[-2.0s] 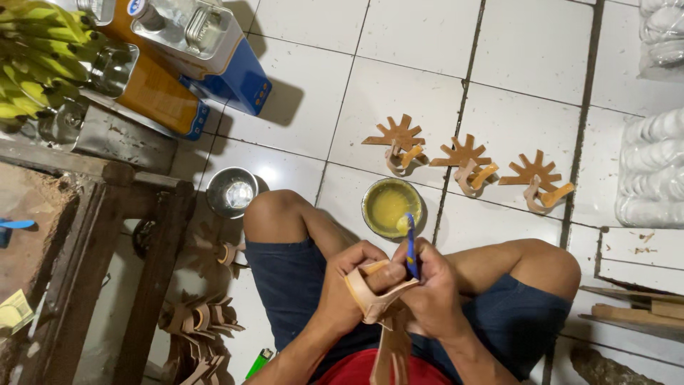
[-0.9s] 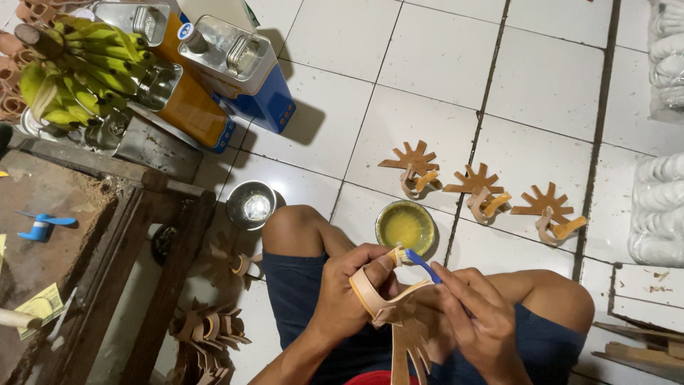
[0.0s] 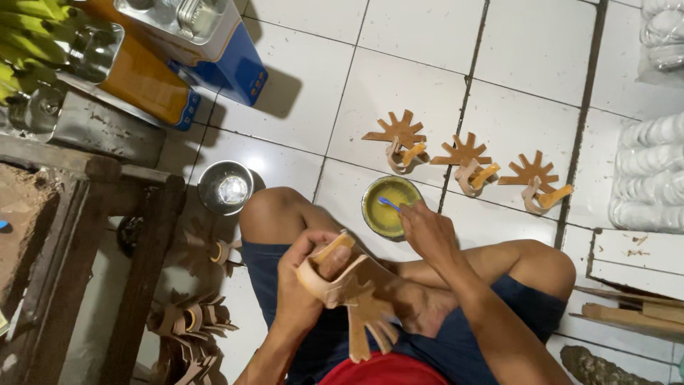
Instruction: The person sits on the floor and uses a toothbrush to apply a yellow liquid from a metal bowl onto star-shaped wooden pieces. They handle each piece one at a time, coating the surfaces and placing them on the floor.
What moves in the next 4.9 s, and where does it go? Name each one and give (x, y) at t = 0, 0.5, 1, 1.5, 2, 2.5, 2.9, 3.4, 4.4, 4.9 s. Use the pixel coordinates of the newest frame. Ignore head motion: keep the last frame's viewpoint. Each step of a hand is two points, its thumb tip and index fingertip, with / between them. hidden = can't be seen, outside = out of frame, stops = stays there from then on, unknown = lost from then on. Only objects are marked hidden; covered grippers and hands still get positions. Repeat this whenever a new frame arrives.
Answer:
blue toothbrush: (399, 210) (540, 214) (446, 242) (452, 237) (489, 250) (453, 262) (462, 244) (456, 248) (465, 242) (467, 281)
tan star-shaped piece with strap: (358, 299) (359, 276) (392, 304) (390, 311) (402, 290) (402, 304) (401, 302) (398, 304) (400, 302) (388, 292)
left hand: (340, 254)/(339, 248) (334, 228)/(343, 216) (395, 252)/(403, 239) (398, 261)/(405, 246) (396, 280)/(409, 261) (387, 288)/(407, 266) (393, 296)/(413, 272) (387, 299)/(404, 275) (392, 302)/(407, 278) (377, 275)/(401, 274)
right hand: (405, 217)/(404, 209) (553, 245)/(549, 233) (459, 259)/(456, 236) (468, 252)/(464, 231) (502, 269)/(496, 248) (473, 274)/(464, 251) (476, 270)/(472, 248) (472, 267)/(470, 244) (484, 264)/(480, 242) (487, 295)/(481, 275)

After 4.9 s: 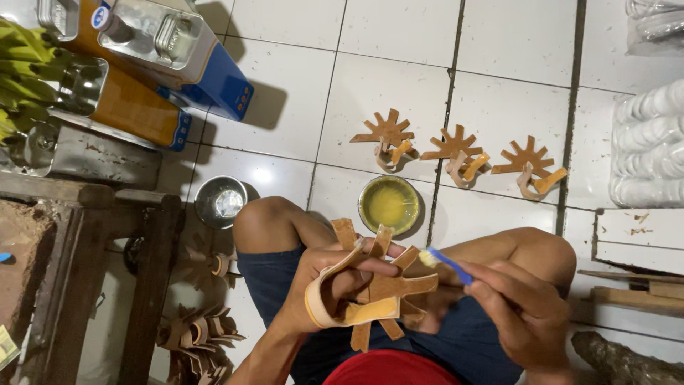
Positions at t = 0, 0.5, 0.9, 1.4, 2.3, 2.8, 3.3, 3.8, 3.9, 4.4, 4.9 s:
blue toothbrush: (460, 272) (465, 234) (494, 224) (432, 247) (418, 219) (466, 251) (441, 257) (438, 261) (446, 246) (451, 256) (508, 242)
tan star-shaped piece with strap: (376, 289) (380, 294) (412, 263) (367, 288) (340, 268) (368, 277) (366, 279) (364, 282) (363, 276) (373, 266) (367, 266)
left hand: (363, 273)/(389, 271) (364, 273)/(382, 280) (348, 278)/(361, 254) (371, 291)/(382, 270) (351, 265)/(355, 257) (381, 280)/(391, 255) (374, 281)/(388, 251) (371, 286)/(384, 255) (363, 283)/(380, 250) (380, 266)/(381, 225) (372, 263)/(380, 223)
right hand: (480, 284)/(473, 265) (483, 262)/(481, 245) (460, 250)/(455, 243) (440, 266)/(430, 241) (439, 232)/(437, 227) (491, 270)/(487, 254) (458, 270)/(451, 249) (458, 276)/(449, 255) (472, 271)/(464, 248) (467, 275)/(466, 253) (514, 264)/(516, 248)

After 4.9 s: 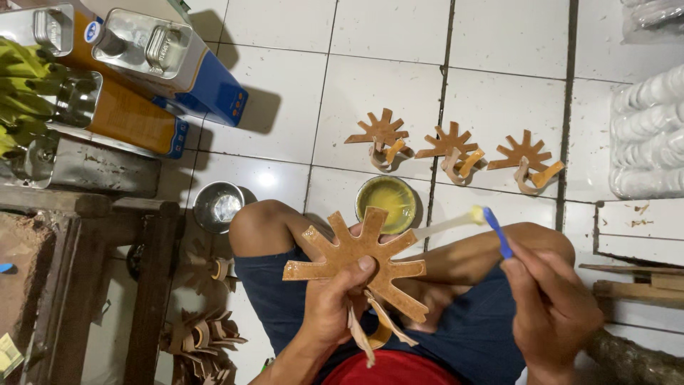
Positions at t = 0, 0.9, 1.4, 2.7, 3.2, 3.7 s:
blue toothbrush: (501, 236) (455, 262) (445, 251) (452, 267) (456, 254) (440, 260)
tan star-shaped piece with strap: (361, 264) (354, 260) (355, 255) (345, 237) (332, 236) (331, 236)
left hand: (365, 262)/(374, 222) (350, 248)/(353, 222) (349, 247)/(358, 223) (358, 238)/(381, 247) (367, 249)/(361, 244) (370, 250)/(365, 248)
right hand: (508, 258)/(510, 241) (474, 285)/(471, 265) (461, 274)/(462, 253) (465, 272)/(463, 252) (477, 272)/(470, 255) (452, 269)/(448, 251)

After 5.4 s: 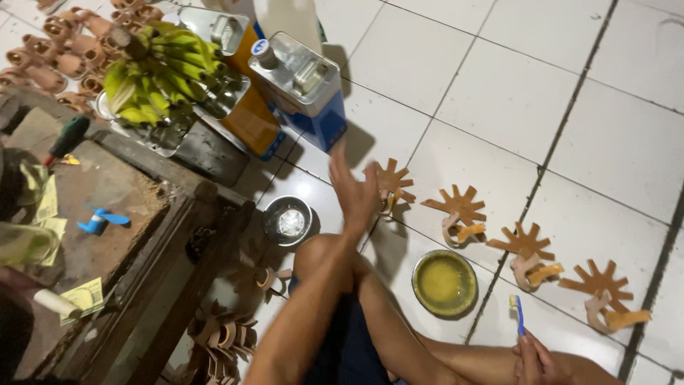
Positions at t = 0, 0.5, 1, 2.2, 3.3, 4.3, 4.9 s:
blue toothbrush: (519, 321) (520, 316) (520, 311) (428, 308) (450, 358) (457, 346) (480, 326)
tan star-shaped piece with strap: hidden hidden hidden (397, 311) (418, 355) (438, 376) (445, 340)
blue and white tin can: (302, 90) (281, 83) stops
left hand: (374, 158)/(341, 135) (296, 73)/(298, 29) (323, 153)/(312, 115) (364, 315)/(352, 294) (392, 311)/(401, 304) (421, 351)/(428, 333) (408, 343)/(403, 312)

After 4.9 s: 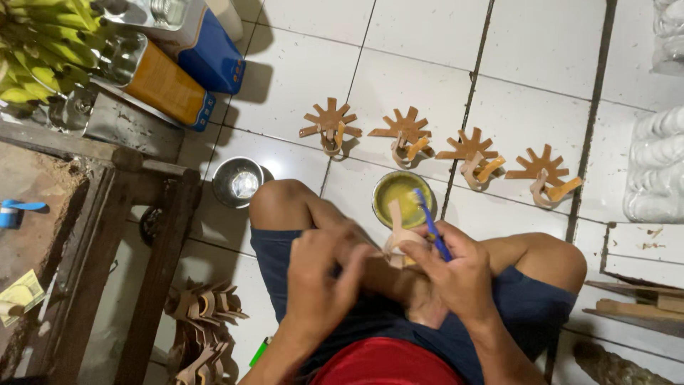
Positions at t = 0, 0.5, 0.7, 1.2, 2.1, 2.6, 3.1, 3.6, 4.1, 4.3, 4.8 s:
blue toothbrush: (432, 227) (441, 223) (463, 227) (453, 217) (478, 231) (448, 250) (423, 247) (430, 254) (461, 213) (429, 218) (458, 220)
tan star-shaped piece with strap: (404, 248) (401, 263) (406, 252) (403, 258) (375, 293) (406, 312) (397, 314) (392, 295) (377, 300) (352, 289) (354, 274)
left hand: (365, 254)/(353, 227) (378, 266)/(379, 242) (374, 264)/(383, 259) (372, 256)/(386, 258) (379, 259)/(387, 244) (401, 269)/(410, 259) (413, 276)/(413, 276) (385, 237)/(397, 240) (379, 247)/(388, 249) (363, 246)/(366, 247) (332, 238)/(344, 230)
right hand: (407, 249)/(411, 236) (436, 249)/(426, 241) (430, 251)/(433, 247) (427, 241)/(428, 238) (451, 248)/(440, 239) (417, 259)/(422, 255) (399, 293)/(404, 251) (444, 271)/(439, 247) (469, 235)/(469, 214) (434, 226)/(432, 215) (479, 238)/(477, 228)

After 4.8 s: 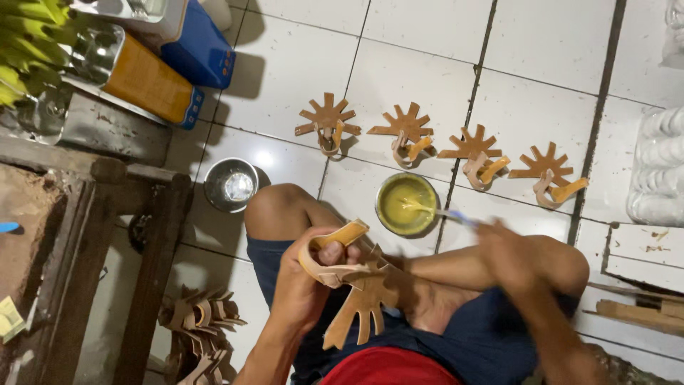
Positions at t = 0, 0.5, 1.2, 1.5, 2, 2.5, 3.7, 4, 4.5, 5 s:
blue toothbrush: (460, 218) (463, 255) (466, 233) (522, 223) (443, 254) (447, 257) (470, 273) (465, 273) (477, 268) (491, 248)
tan star-shaped piece with strap: (356, 283) (395, 296) (394, 303) (405, 260) (392, 306) (390, 312) (407, 307) (412, 313) (405, 307) (398, 296)
left hand: (333, 246)/(345, 236) (398, 251)/(406, 236) (405, 261)/(412, 245) (394, 262)/(396, 244) (400, 261)/(404, 242) (401, 264)/(405, 243) (401, 308)/(426, 275) (399, 317)/(427, 282) (395, 316)/(419, 277) (396, 325)/(416, 279)
right hand: (481, 237)/(479, 226) (477, 274)/(476, 254) (484, 258)/(479, 234) (529, 246)/(524, 227) (458, 267)/(453, 244) (466, 272)/(461, 251) (486, 280)/(477, 258) (486, 282)/(481, 257) (486, 280)/(483, 261) (506, 269)/(498, 252)

